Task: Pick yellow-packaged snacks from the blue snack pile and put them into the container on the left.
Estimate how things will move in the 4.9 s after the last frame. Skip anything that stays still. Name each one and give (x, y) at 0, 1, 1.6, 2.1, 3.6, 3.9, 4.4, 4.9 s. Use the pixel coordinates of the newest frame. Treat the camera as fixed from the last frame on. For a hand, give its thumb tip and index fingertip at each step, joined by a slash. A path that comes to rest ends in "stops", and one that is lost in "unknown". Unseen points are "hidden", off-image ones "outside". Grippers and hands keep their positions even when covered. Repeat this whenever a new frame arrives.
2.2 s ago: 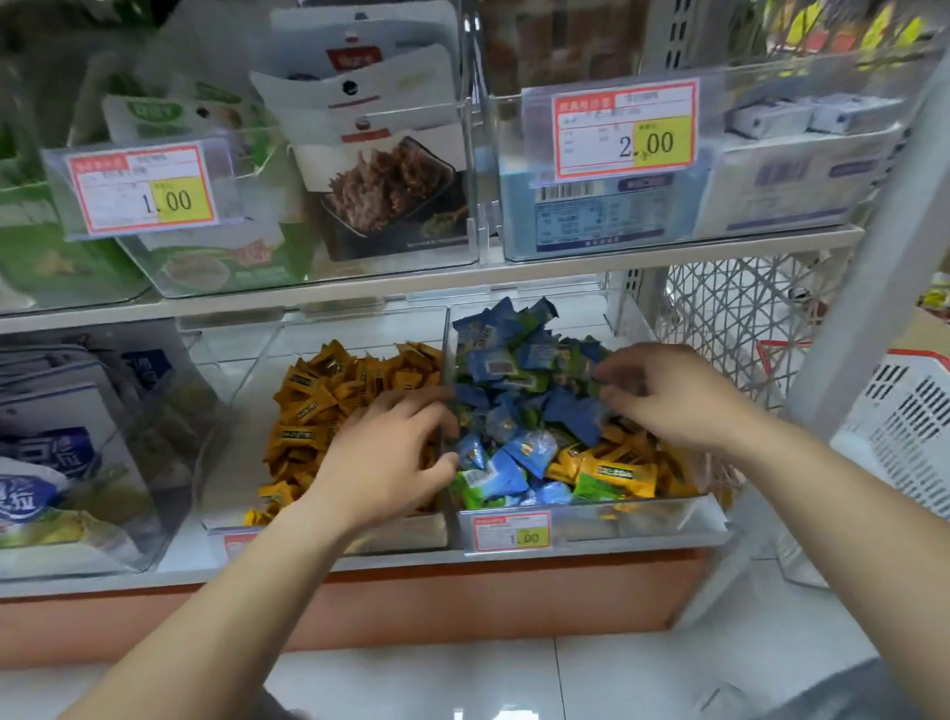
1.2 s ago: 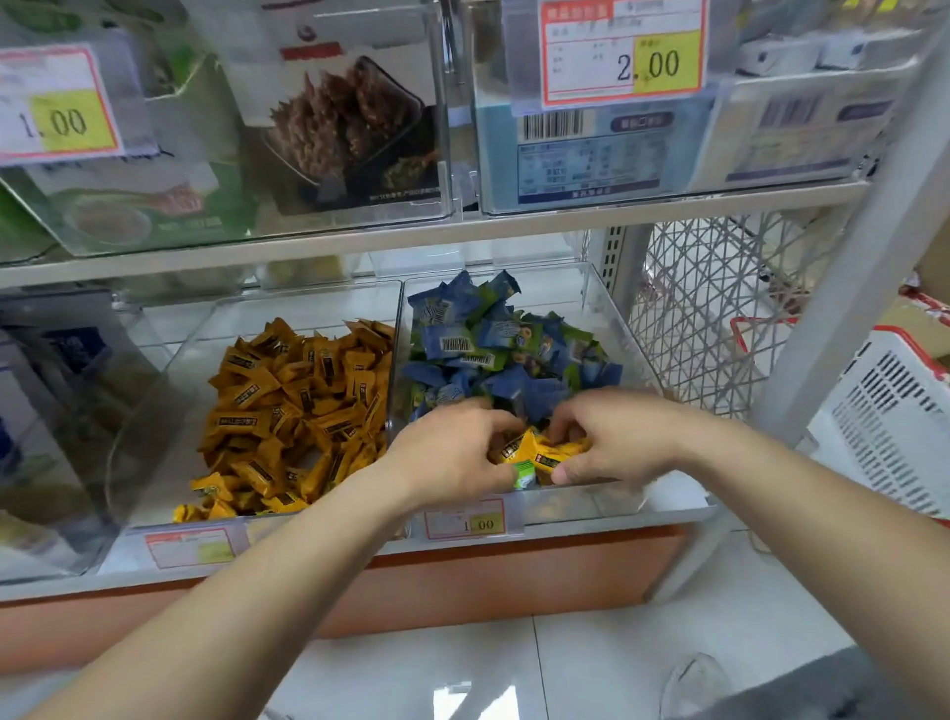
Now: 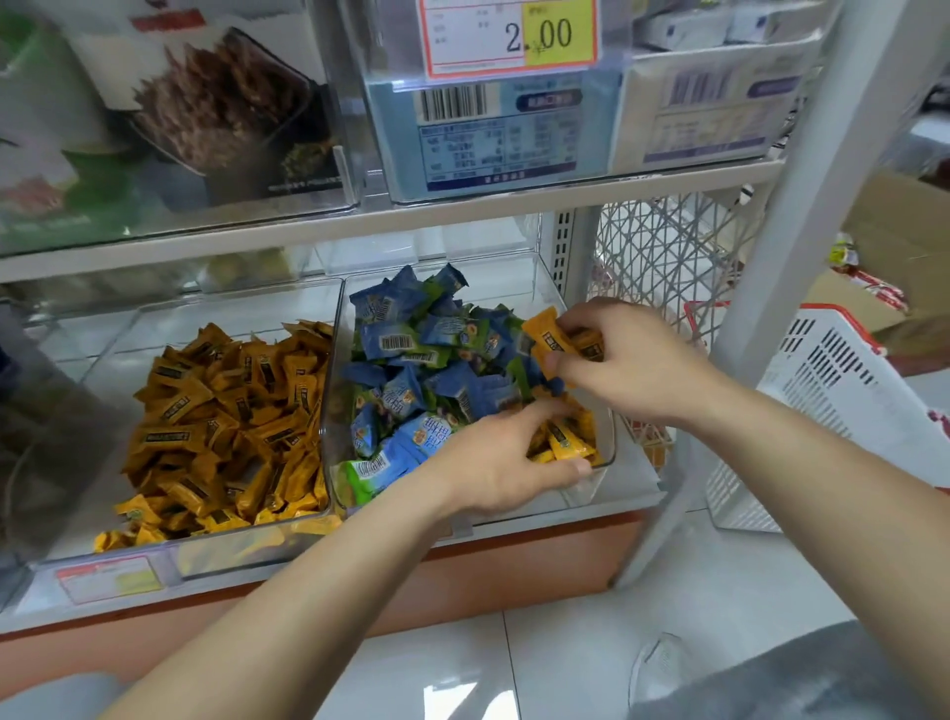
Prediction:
handful of yellow snack packets: (555, 338) (377, 313) (171, 405) hidden hidden hidden hidden hidden
handful of yellow snack packets: (561, 439) (347, 323) (147, 427) hidden hidden hidden hidden hidden
handful of yellow snack packets: hidden hidden hidden (506, 432) (505, 395) (521, 360) (481, 322) (348, 351)
handful of yellow snack packets: hidden hidden hidden hidden (476, 431) (482, 430) (424, 367) (313, 328)
left hand: (586, 462)/(574, 409) (381, 311)/(384, 306) (235, 443)/(229, 378) (444, 436)/(452, 412) (502, 451)/(488, 387) (501, 440)/(497, 400) (435, 351)/(433, 337) (336, 307)/(332, 306)
right hand: (545, 353)/(552, 349) (425, 339)/(408, 333) (242, 417)/(252, 368) (484, 374)/(479, 359) (492, 406)/(486, 383) (510, 365)/(505, 336) (499, 303)/(501, 305) (350, 321)/(339, 330)

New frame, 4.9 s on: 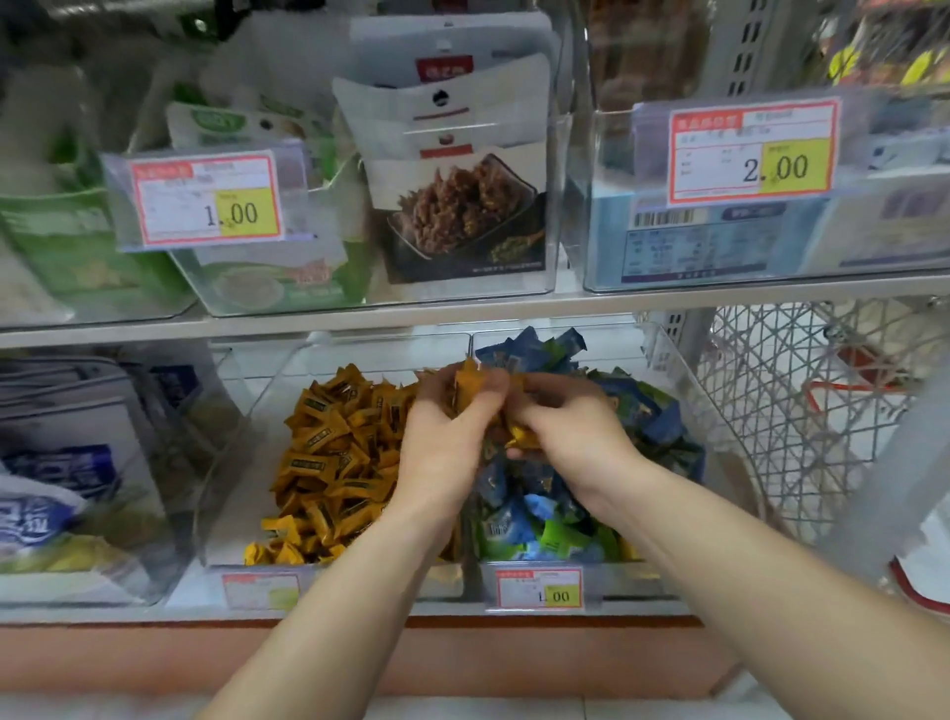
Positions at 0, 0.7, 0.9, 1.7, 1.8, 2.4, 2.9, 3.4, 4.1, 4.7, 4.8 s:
handful of yellow snack packets: (518, 416) (440, 416) hidden hidden hidden hidden hidden hidden hidden hidden hidden
handful of yellow snack packets: (469, 386) (419, 429) hidden hidden hidden hidden hidden hidden hidden hidden hidden
small bunch of yellow snack packets: hidden hidden hidden (665, 475) (692, 454) (702, 453) (701, 416) (639, 446) (549, 454) (515, 429) (506, 427)
small bunch of yellow snack packets: hidden hidden hidden hidden hidden hidden (633, 487) (587, 470) (514, 439) (478, 422) (472, 423)
left hand: (494, 370)/(486, 367) (413, 405)/(421, 401) (566, 467)/(564, 449) (623, 501)/(617, 490) (643, 489)/(633, 483) (685, 546)/(645, 497) (639, 469)/(638, 439) (587, 450)/(588, 440) (497, 405)/(500, 398) (520, 419)/(510, 382) (517, 426)/(510, 401)
right hand: (500, 382)/(491, 390) (440, 426)/(438, 408) (578, 412)/(567, 400) (676, 475)/(651, 464) (705, 456)/(672, 439) (711, 453)/(688, 433) (699, 411)/(683, 407) (626, 430)/(615, 425) (527, 414)/(517, 427) (496, 448)/(505, 410) (490, 456)/(505, 417)

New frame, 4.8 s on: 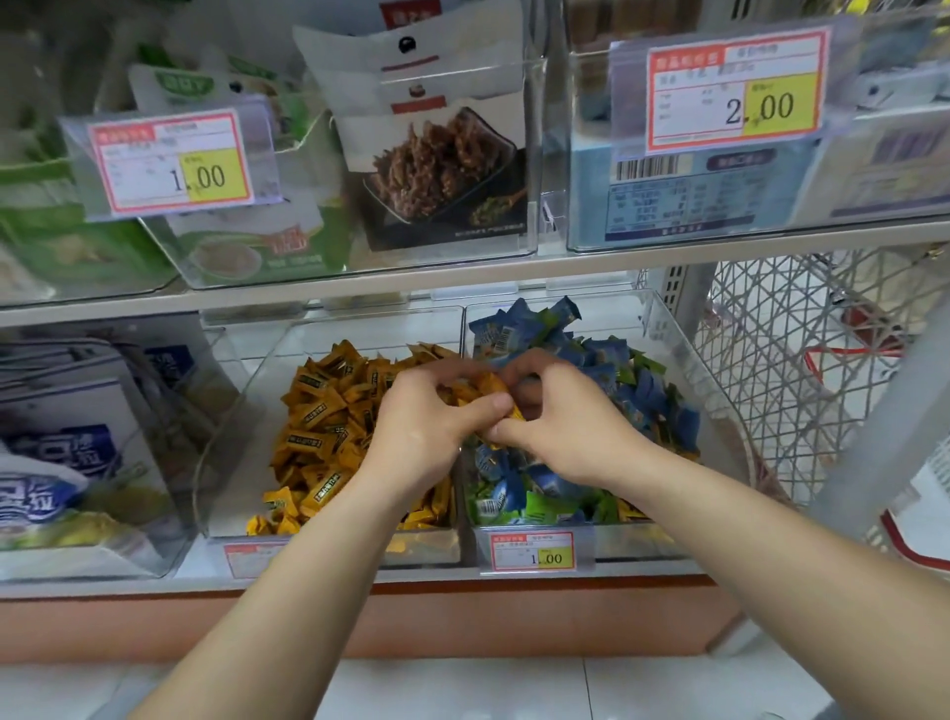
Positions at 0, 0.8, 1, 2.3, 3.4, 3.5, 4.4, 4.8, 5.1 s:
bunch of yellow snack packets: hidden hidden hidden hidden (591, 498) (590, 496) (649, 407) (740, 371) (729, 396)
blue and green snack packet: hidden hidden hidden (613, 502) (556, 458) (556, 457) (558, 458) hidden hidden
left hand: (508, 393)/(501, 369) (550, 426)/(551, 419) (652, 543)/(637, 484) (645, 546)/(631, 497) (588, 463)/(587, 452) (586, 459)/(587, 453) (582, 450)/(586, 452) (702, 488)/(706, 465) (713, 501)/(693, 492)
right hand: (482, 424)/(497, 386) (628, 456)/(619, 440) (647, 519)/(657, 508) (637, 565)/(620, 500) (593, 502)/(625, 525) (595, 504)/(623, 528) (633, 425)/(687, 448) (729, 373)/(763, 414) (715, 400)/(732, 417)

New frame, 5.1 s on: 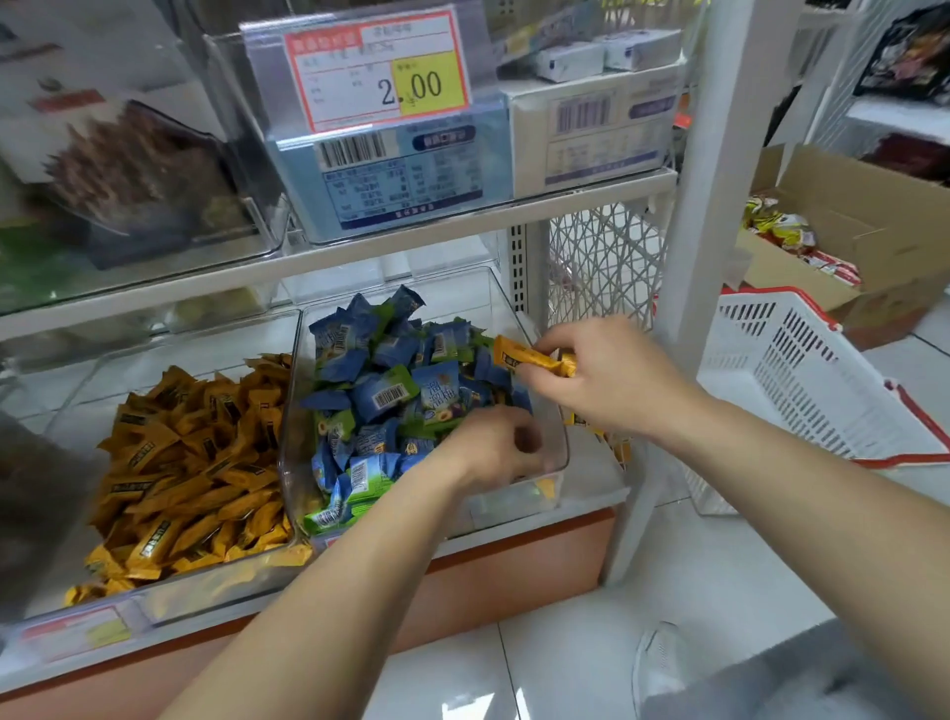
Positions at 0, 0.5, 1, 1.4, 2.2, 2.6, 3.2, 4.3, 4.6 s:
bunch of yellow snack packets: (530, 359) (533, 348) (525, 339) (523, 346) (332, 351) (210, 368) (228, 427) hidden hidden
bunch of yellow snack packets: hidden (508, 437) (522, 413) (519, 417) (286, 415) (179, 417) (147, 437) hidden hidden
yellow snack packet: hidden hidden hidden hidden hidden (432, 372) (432, 372) (405, 359) (357, 376)
left hand: (549, 456)/(535, 451) (527, 439)/(499, 437) (533, 438)/(522, 391) (537, 447)/(523, 412) (300, 398)/(286, 358) (238, 406)/(210, 382) (181, 438)/(166, 389) (420, 393)/(393, 339) (382, 377)/(376, 350)
right hand: (518, 365)/(537, 378) (515, 349)/(530, 364) (512, 342)/(540, 366) (507, 346)/(531, 365) (306, 306)/(345, 355) (189, 351)/(220, 388) (208, 408)/(203, 396) (417, 347)/(416, 331) (442, 330)/(441, 330)

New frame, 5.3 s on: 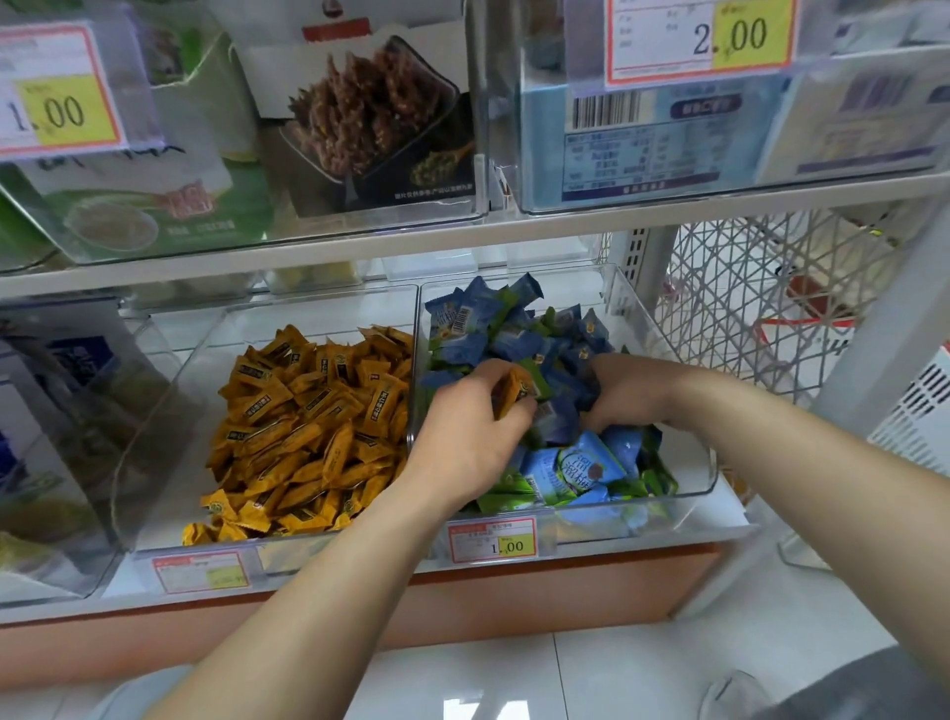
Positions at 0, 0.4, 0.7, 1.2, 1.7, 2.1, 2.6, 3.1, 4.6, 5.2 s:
yellow snack packet: hidden (574, 429) (568, 378) (501, 376) (499, 375) (497, 381) (490, 386) (459, 375) (450, 384) (427, 365)
yellow snack packet: hidden hidden hidden hidden hidden hidden hidden hidden (581, 388) (489, 362)
left hand: (533, 392)/(527, 382) (529, 392)/(521, 372) (515, 374)/(532, 359) (521, 377)/(528, 349) (521, 380)/(524, 348) (525, 371)/(522, 368) (520, 382)/(527, 375) (494, 362)/(503, 358) (492, 373)/(495, 370) (450, 312)/(460, 302)
right hand: (574, 441)/(582, 418) (572, 415)/(572, 396) (558, 342)/(584, 339) (552, 419)/(571, 431) (590, 463)/(609, 474) (609, 476)/(601, 473) (579, 408)/(531, 390) (588, 400)/(593, 413) (566, 421)/(570, 378) (466, 294)/(480, 321)

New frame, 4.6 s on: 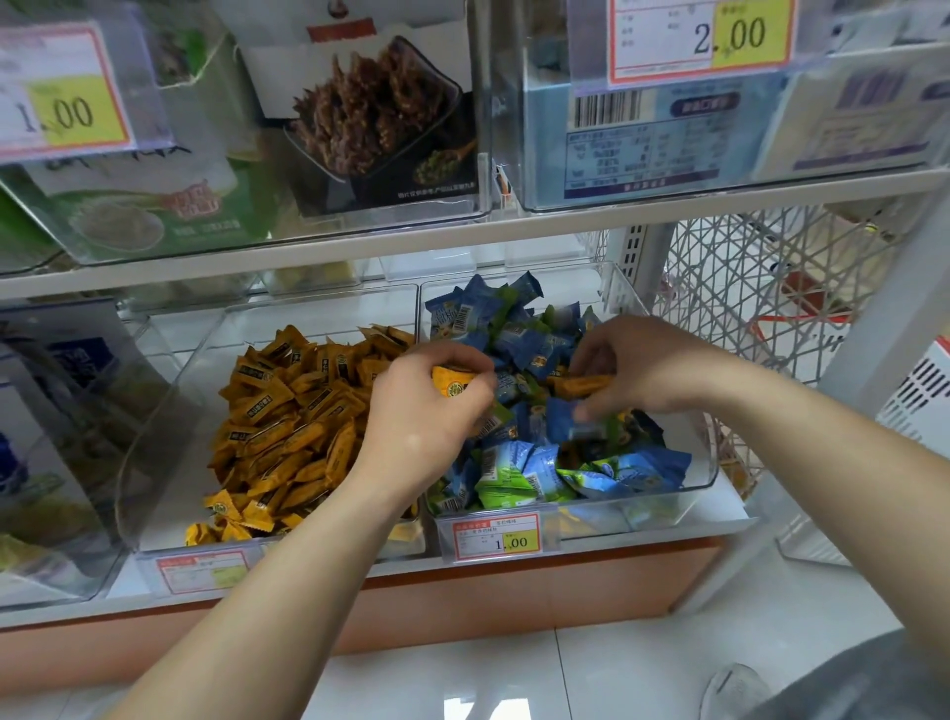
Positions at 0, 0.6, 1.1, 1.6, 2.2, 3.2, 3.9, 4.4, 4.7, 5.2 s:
yellow snack packet: (453, 382) (429, 363) (335, 347) hidden hidden hidden hidden hidden hidden hidden
yellow snack packet: (582, 384) (491, 359) (382, 337) hidden hidden hidden hidden hidden hidden hidden
yellow snack packet: hidden hidden hidden hidden hidden (572, 348) (509, 339) (500, 355) (497, 350) (492, 334)
yellow snack packet: hidden hidden hidden hidden hidden (543, 388) (481, 328) (474, 346) (467, 345) (462, 333)
left hand: (494, 370)/(497, 367) (452, 310)/(462, 299) (398, 326)/(353, 306) (373, 373)/(348, 348) (554, 417)/(532, 366) (541, 384)/(549, 373) (515, 315)/(505, 333) (513, 354)/(485, 355) (509, 352)/(482, 351) (499, 329)/(476, 347)
right hand: (567, 417)/(570, 374) (467, 292)/(481, 318) (414, 304)/(389, 321) (549, 330)/(547, 336) (542, 390)/(557, 374) (577, 335)/(570, 318) (531, 318)/(528, 314) (556, 418)/(542, 403) (549, 413)/(544, 412) (551, 335)/(540, 355)

